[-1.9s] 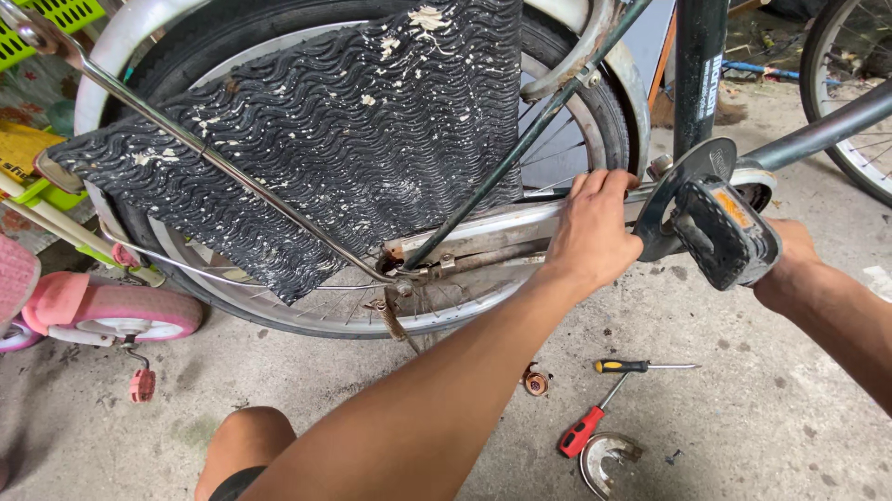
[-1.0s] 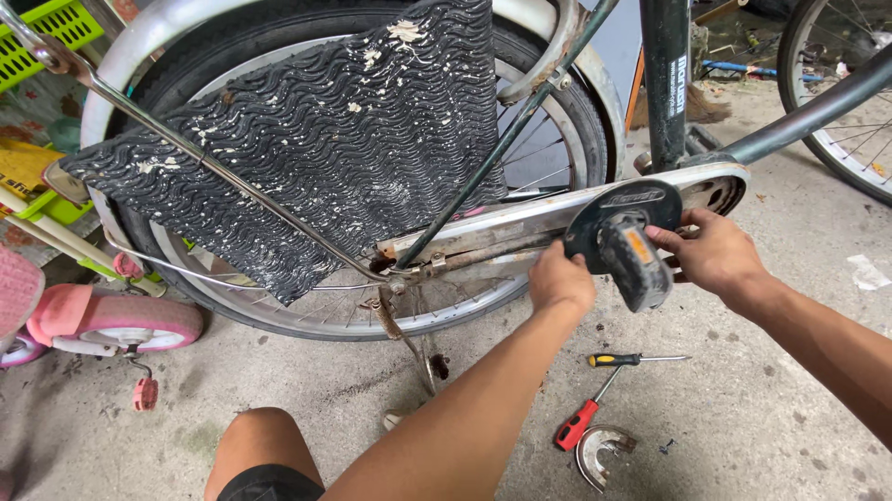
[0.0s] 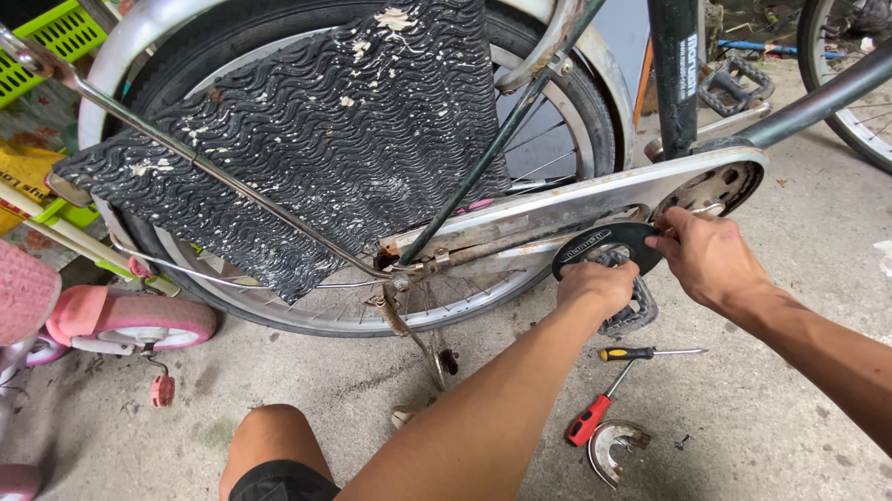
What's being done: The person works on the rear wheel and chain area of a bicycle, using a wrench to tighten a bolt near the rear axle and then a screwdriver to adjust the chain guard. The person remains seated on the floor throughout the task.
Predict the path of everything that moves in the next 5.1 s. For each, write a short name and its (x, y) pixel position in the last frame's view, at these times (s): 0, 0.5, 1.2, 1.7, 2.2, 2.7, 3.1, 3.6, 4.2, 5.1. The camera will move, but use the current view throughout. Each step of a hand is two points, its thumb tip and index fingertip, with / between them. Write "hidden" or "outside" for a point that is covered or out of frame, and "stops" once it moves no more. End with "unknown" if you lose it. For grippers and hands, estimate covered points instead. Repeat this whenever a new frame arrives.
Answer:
round black chainring cover: (608, 252) (606, 243) (691, 217) (693, 220) (684, 224) (680, 221) (686, 219) stops
black pedal with chrome crank arm: (623, 299) (626, 303) (633, 307) (633, 307) (631, 316) (625, 310) (627, 300) (643, 279) (637, 310) (653, 295)
left hand: (634, 264)/(582, 280) (636, 267)/(572, 279) (630, 250)/(614, 217) (657, 193)/(668, 164) (637, 277)/(612, 241) (647, 276)/(607, 244) (638, 252)/(615, 248) (631, 222)/(614, 216) (620, 277)/(589, 246) (680, 179)/(692, 172)
right hand: (650, 237)/(663, 229) (648, 232)/(662, 223) (741, 205)/(741, 194) (747, 202)/(741, 197) (752, 221)/(741, 207) (755, 225)/(739, 201) (753, 220)/(738, 205) (698, 209)/(749, 202) (745, 196)/(731, 195) (722, 216)/(719, 215)

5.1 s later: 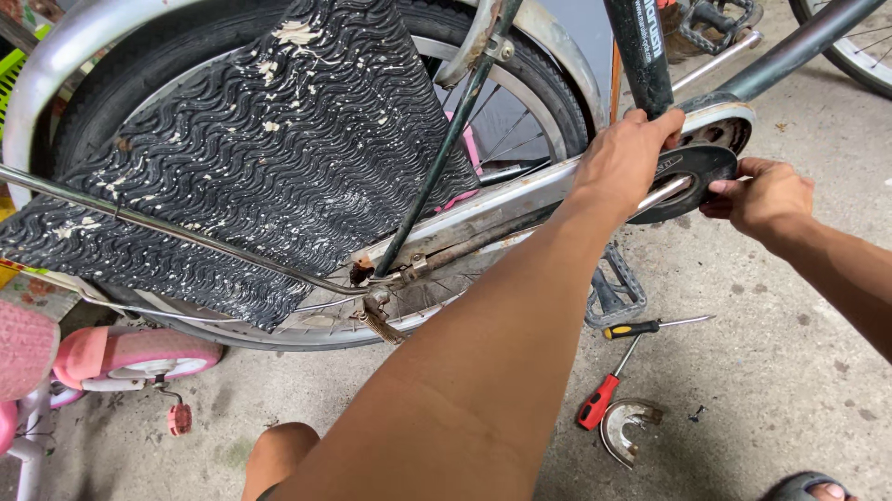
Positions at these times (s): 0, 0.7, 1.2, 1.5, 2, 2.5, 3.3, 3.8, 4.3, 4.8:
round black chainring cover: (680, 182) (685, 181) (685, 182) (685, 196) (691, 191) (694, 189) (698, 181) (703, 174) (703, 148) (706, 156)
left hand: (659, 150)/(672, 141) (653, 154)/(666, 146) (656, 163)/(659, 154) (690, 172)/(674, 162) (660, 194)/(705, 168) (688, 221)/(689, 168) (689, 202)/(696, 124) (655, 157)/(680, 104) (678, 167)/(664, 119) (654, 134)/(659, 124)
right hand: (715, 179)/(712, 177) (684, 198)/(720, 196) (693, 196)/(731, 192) (693, 211)/(680, 224) (707, 191)/(676, 207) (711, 163)/(690, 172) (722, 158)/(696, 187) (723, 164)/(698, 165) (741, 110)/(719, 126) (714, 151)/(708, 166)

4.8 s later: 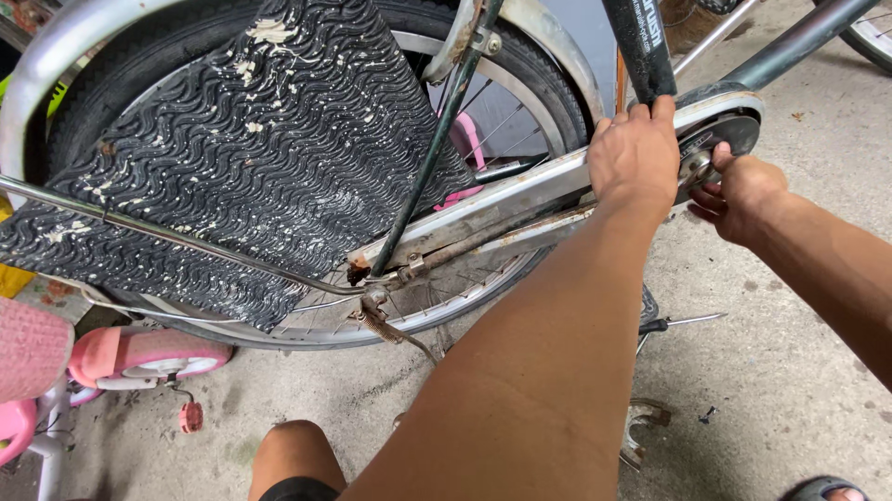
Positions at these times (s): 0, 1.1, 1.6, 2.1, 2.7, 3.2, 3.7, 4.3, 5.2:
round black chainring cover: (711, 150) (704, 153) (704, 155) (696, 158) (694, 159) (702, 163) stops
left hand: (652, 130)/(658, 119) (640, 154)/(658, 114) (649, 205)/(662, 155) (629, 232)/(625, 222) (645, 250)/(637, 236) (636, 253)/(631, 233) (627, 268)/(626, 244) (622, 276)/(624, 250) (627, 276)/(627, 251)
right hand: (718, 145)/(714, 160) (707, 137)/(683, 157) (717, 124)/(681, 144) (713, 124)/(690, 153) (725, 142)/(680, 167) (732, 137)/(693, 154) (726, 161)/(712, 162) (704, 186)/(684, 194) (695, 179)/(685, 190)

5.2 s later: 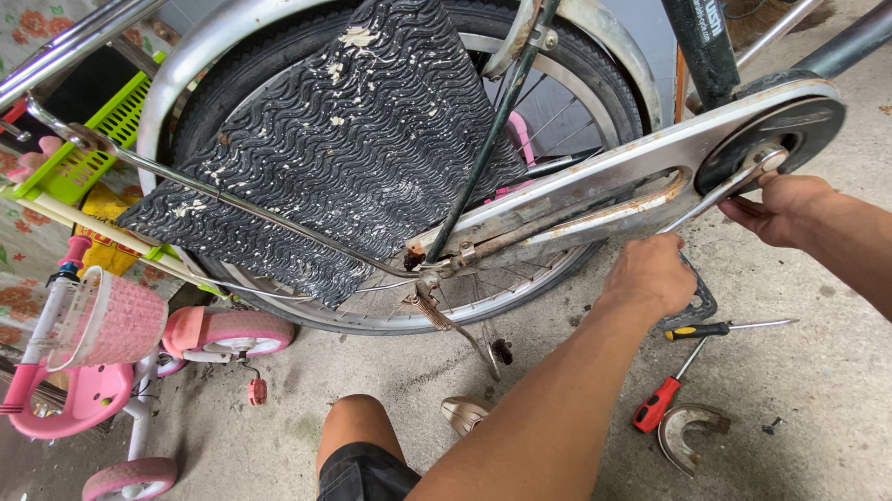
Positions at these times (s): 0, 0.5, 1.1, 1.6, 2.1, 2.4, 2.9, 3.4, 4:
left hand: (679, 268)/(680, 244) (688, 266)/(688, 241) (684, 267)/(683, 241) (680, 268)/(682, 244) (693, 266)/(695, 238) (688, 253)/(685, 229) (699, 215)/(692, 184) (714, 221)/(709, 191) (694, 191)/(686, 134)
right hand: (762, 173)/(750, 185) (765, 176)/(754, 185) (751, 180)/(745, 186) (764, 177)/(755, 179) (766, 177)/(754, 176) (762, 178)/(755, 176) (756, 174)/(774, 175) (766, 172)/(773, 176) (773, 182)/(774, 187)

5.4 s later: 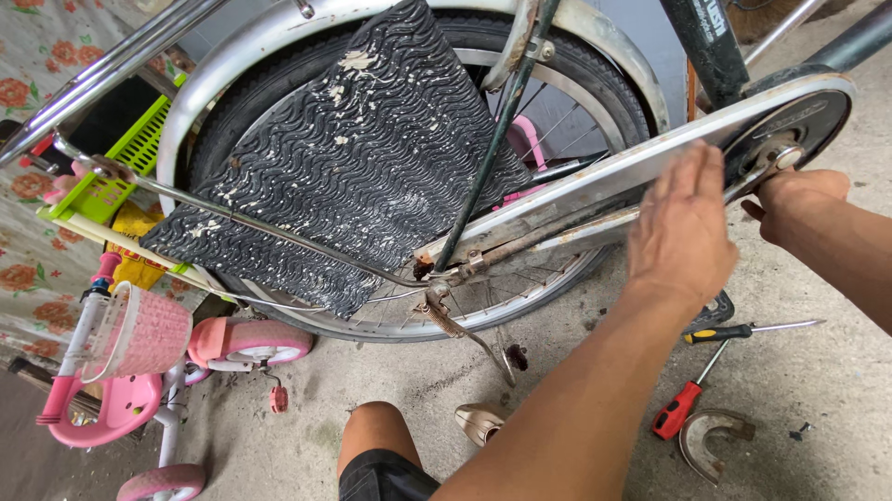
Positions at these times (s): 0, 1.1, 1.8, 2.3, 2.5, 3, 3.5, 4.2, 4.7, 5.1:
round black chainring cover: (780, 143) (790, 141) (791, 134) (793, 130) (804, 134) (789, 140) stops
left hand: (711, 235)/(698, 143) (766, 199)/(710, 158) (773, 162)/(749, 182) (791, 192)/(768, 173) (755, 162)/(751, 168) (712, 146)/(712, 151) (743, 102)/(755, 80) (752, 125)/(747, 83) (736, 134)/(743, 91) (739, 185)/(726, 163)
right hand: (799, 173)/(784, 173) (755, 178)/(732, 183) (717, 223)/(726, 222) (712, 189)/(688, 189) (738, 193)/(715, 192) (745, 189)/(721, 196) (750, 180)/(729, 199) (733, 191)/(715, 197) (736, 200)/(726, 203) (752, 181)/(738, 184)

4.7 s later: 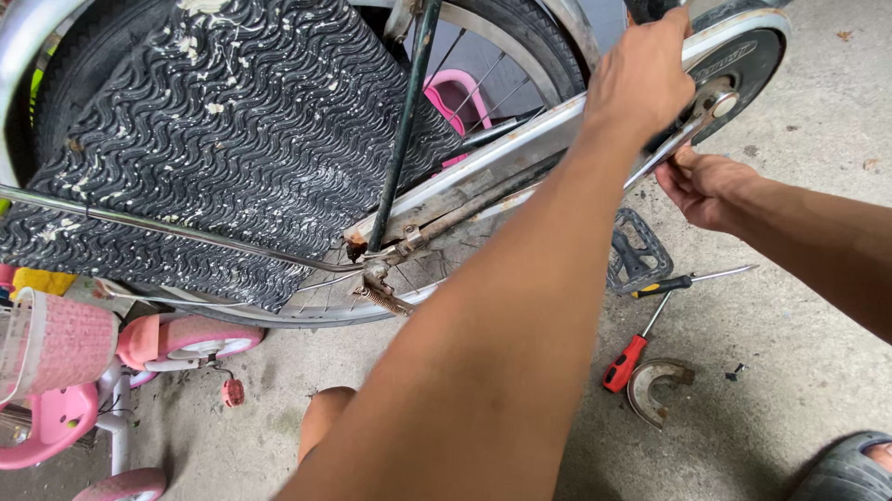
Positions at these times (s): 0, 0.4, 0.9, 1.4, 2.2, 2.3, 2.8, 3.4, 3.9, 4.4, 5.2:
left hand: (673, 79)/(679, 30) (676, 135)/(663, 112) (660, 92)/(660, 96) (656, 108)/(655, 102) (654, 100)/(657, 103) (657, 95)/(660, 99) (665, 82)/(667, 84) (668, 96)/(669, 85) (674, 99)/(673, 82) (666, 100)/(665, 89) (654, 99)/(657, 90)
right hand: (676, 150)/(667, 153) (692, 129)/(678, 133) (691, 118)/(687, 134) (689, 108)/(683, 123) (690, 113)/(681, 130) (687, 116)/(686, 126) (685, 117)/(686, 133) (688, 132)/(681, 124) (681, 128)/(678, 129) (689, 119)/(687, 128) (699, 109)/(698, 129)

